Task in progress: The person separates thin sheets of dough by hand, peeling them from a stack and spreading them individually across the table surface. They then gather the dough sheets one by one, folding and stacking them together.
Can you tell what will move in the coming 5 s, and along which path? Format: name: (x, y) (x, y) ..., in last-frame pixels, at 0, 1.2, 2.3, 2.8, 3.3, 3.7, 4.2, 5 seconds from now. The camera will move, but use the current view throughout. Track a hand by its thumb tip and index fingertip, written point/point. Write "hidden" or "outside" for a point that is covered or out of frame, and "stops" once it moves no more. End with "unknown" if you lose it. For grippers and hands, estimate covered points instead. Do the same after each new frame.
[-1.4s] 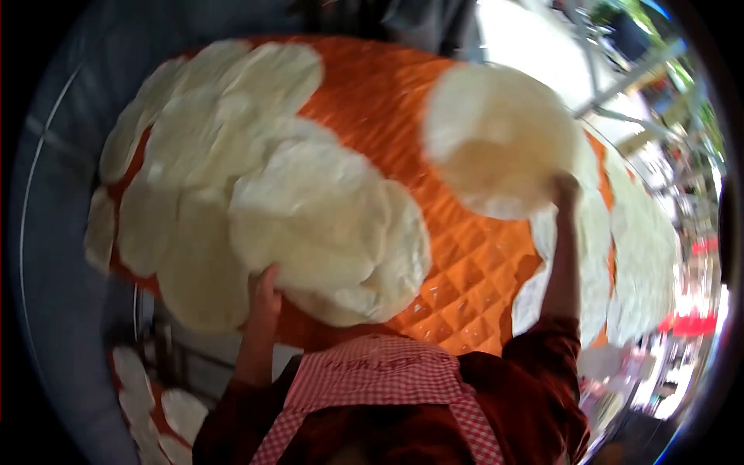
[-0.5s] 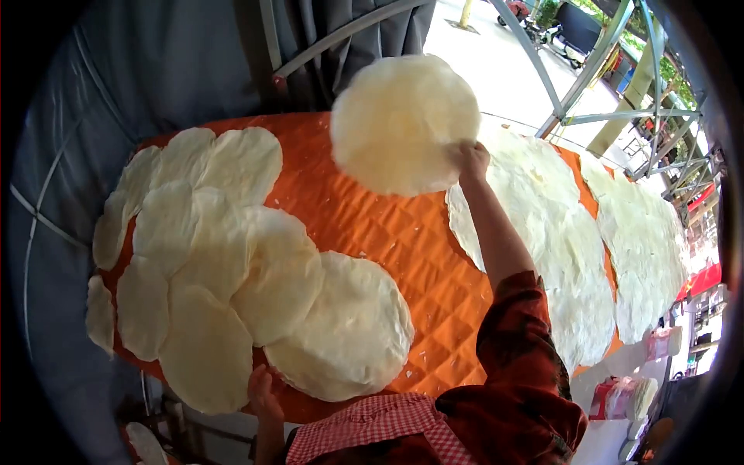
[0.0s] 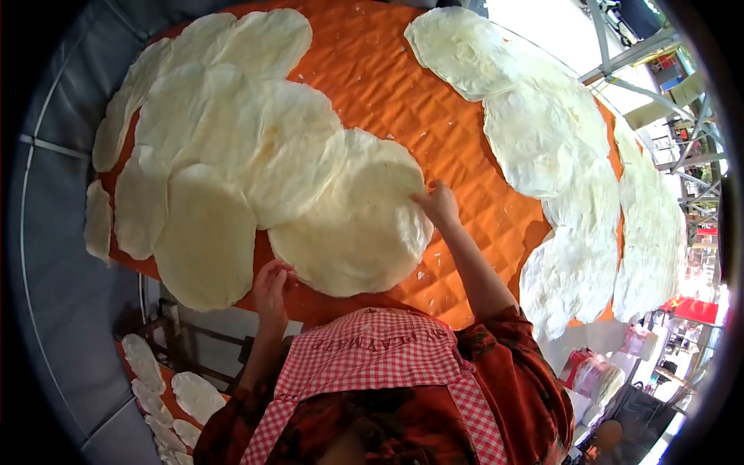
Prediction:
thin round dough sheet: (351, 215) (244, 287) (486, 207) (530, 244) (524, 214) hidden hidden hidden
thin round dough sheet: hidden hidden (314, 229) (313, 228) (309, 238) (445, 164) (523, 229) (523, 229)
thin round dough sheet: (293, 151) (293, 151) (293, 151) (293, 151) (293, 151) (293, 151) (289, 161) (185, 221)
left hand: (281, 272)/(282, 261) (256, 253)/(282, 246) (260, 273)/(264, 259) (260, 277)/(259, 262) (259, 280)/(262, 266) (185, 286)/(194, 270) (182, 308)/(186, 297) (151, 258)/(166, 243)
right hand: (413, 195)/(428, 192) (283, 280)/(285, 268) (556, 238)/(552, 236) (567, 266)/(564, 260) (317, 334)/(325, 305) (539, 221)/(536, 221) (323, 199)/(328, 202) (165, 277)/(168, 261)

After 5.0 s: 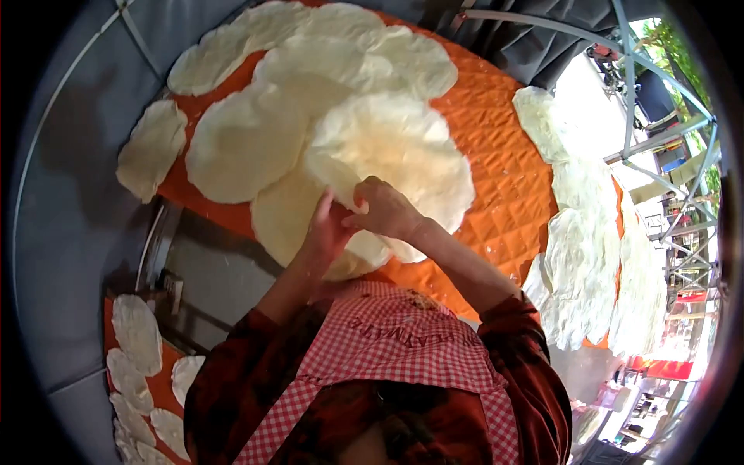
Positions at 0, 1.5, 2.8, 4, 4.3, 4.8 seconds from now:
thin round dough sheet: (395, 169) (510, 275) (497, 269) stops
thin round dough sheet: hidden (355, 207) (538, 188) stops
thin round dough sheet: (296, 221) (296, 221) (338, 201) (318, 168) (322, 169) (336, 172)
left hand: (325, 190)/(350, 182) (326, 214)/(329, 206) (300, 223)/(304, 215) (268, 177)/(282, 175) (273, 182)/(281, 178) (309, 213)/(313, 207)
right hand: (357, 214)/(364, 199) (506, 329)/(504, 333) (388, 220)/(389, 220) (287, 184)/(292, 178) (292, 187)/(295, 186) (284, 178)/(309, 155)

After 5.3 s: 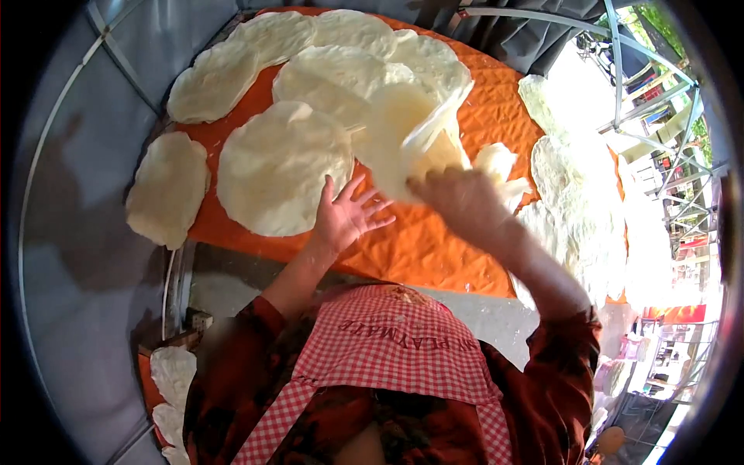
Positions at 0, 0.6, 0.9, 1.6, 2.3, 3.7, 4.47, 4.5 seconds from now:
thin round dough sheet: (424, 139) (407, 208) (418, 213) (467, 196) (552, 226) (483, 236) (465, 242) (465, 242)
thin round dough sheet: hidden hidden hidden (345, 182) (334, 191) (334, 191) (324, 189) (326, 190)
left hand: (335, 178)/(371, 176) (350, 207)/(365, 205) (367, 211)/(374, 202) (315, 189)/(315, 182) (427, 200)/(419, 148) (421, 244)/(423, 226) (261, 233)/(266, 222) (260, 231)/(265, 221)
right hand: (438, 198)/(426, 184) (369, 232)/(380, 222) (373, 203)/(384, 195) (495, 194)/(491, 191) (629, 240)/(627, 226) (439, 242)/(443, 222) (265, 222)/(272, 200) (271, 220)/(275, 199)

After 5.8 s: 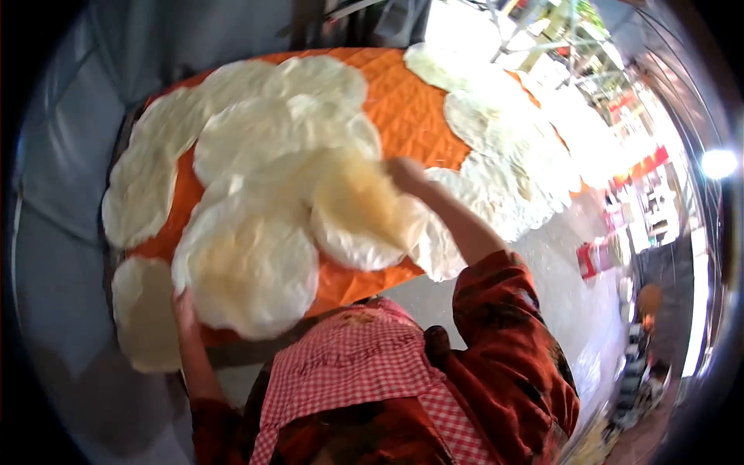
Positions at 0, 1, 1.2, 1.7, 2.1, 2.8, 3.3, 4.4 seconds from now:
thin round dough sheet: (366, 209) (409, 139) stops
thin round dough sheet: (246, 265) (261, 258) (279, 248) (334, 154) (327, 110) (418, 90) stops
thin round dough sheet: (323, 81) (323, 81) (323, 81) (323, 81) (323, 81) (323, 81) (323, 79) (228, 179)
left hand: (190, 283)/(192, 276) (280, 271)/(262, 247) (308, 274)/(287, 246) (337, 281)/(341, 268) (357, 235)/(359, 228) (356, 223)/(358, 215) (356, 225)/(356, 217) (204, 219)/(222, 201)
right hand: (391, 172)/(390, 170) (276, 246)/(277, 216) (273, 234)/(275, 220) (383, 121)/(375, 115) (384, 57)/(379, 54) (439, 104)/(437, 96) (353, 84)/(355, 91) (248, 213)/(245, 200)

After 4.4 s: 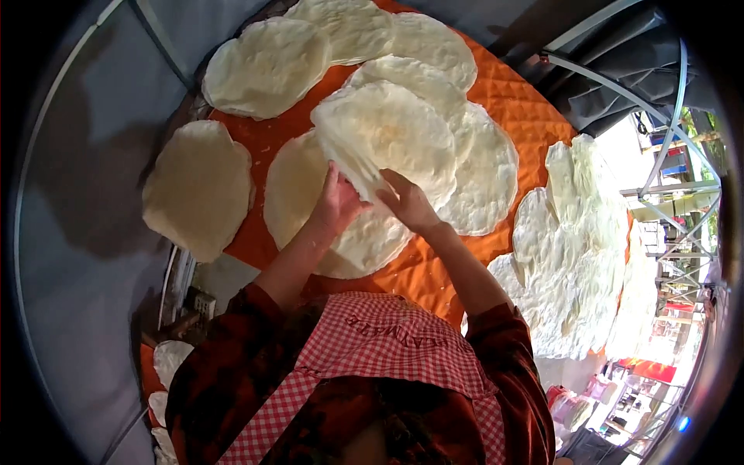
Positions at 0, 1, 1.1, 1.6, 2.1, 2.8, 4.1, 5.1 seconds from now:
thin round dough sheet: (386, 145) (454, 97) (500, 85) (547, 122) stops
thin round dough sheet: hidden (383, 160) (392, 152) (399, 141) (440, 73) hidden hidden hidden
thin round dough sheet: hidden hidden hidden hidden (370, 162) (355, 171) (506, 91) (506, 91)
thin round dough sheet: (482, 174) (482, 174) (482, 174) (482, 174) (482, 174) (482, 174) (485, 172) (387, 196)
left hand: (334, 163)/(363, 158) (341, 199)/(338, 181) (340, 180)/(343, 170) (364, 179)/(358, 167) (345, 195)/(340, 181) (349, 225)/(347, 214) (345, 223)/(349, 217) (345, 214)/(348, 203)
right hand: (381, 193)/(385, 175) (523, 111)/(519, 110) (573, 120)/(569, 118) (424, 192)/(429, 158) (489, 48)/(486, 45) (381, 222)/(374, 201) (523, 155)/(524, 148) (361, 204)/(365, 199)

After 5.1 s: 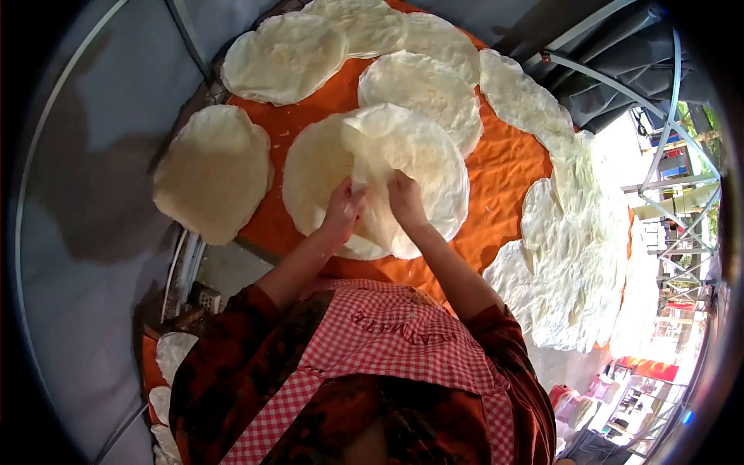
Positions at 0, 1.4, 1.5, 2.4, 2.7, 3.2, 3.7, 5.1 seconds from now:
thin round dough sheet: (407, 174) (402, 175) (401, 174) (419, 179) (464, 161) (567, 119) (555, 162) (560, 165)
thin round dough sheet: hidden hidden hidden (329, 187) (312, 166) (350, 176) (368, 186) (511, 212)
left hand: (368, 190)/(371, 180) (344, 193)/(344, 182) (340, 195)/(341, 186) (312, 189)/(315, 182) (257, 186)/(249, 178) (284, 197)/(276, 184) (295, 209)/(288, 192) (296, 266)/(298, 260)
right hand: (383, 180)/(386, 178) (359, 201)/(365, 187) (361, 199)/(367, 190) (388, 166)/(387, 163) (511, 170)/(508, 167) (612, 125)/(611, 122) (534, 180)/(537, 180) (423, 222)/(426, 222)

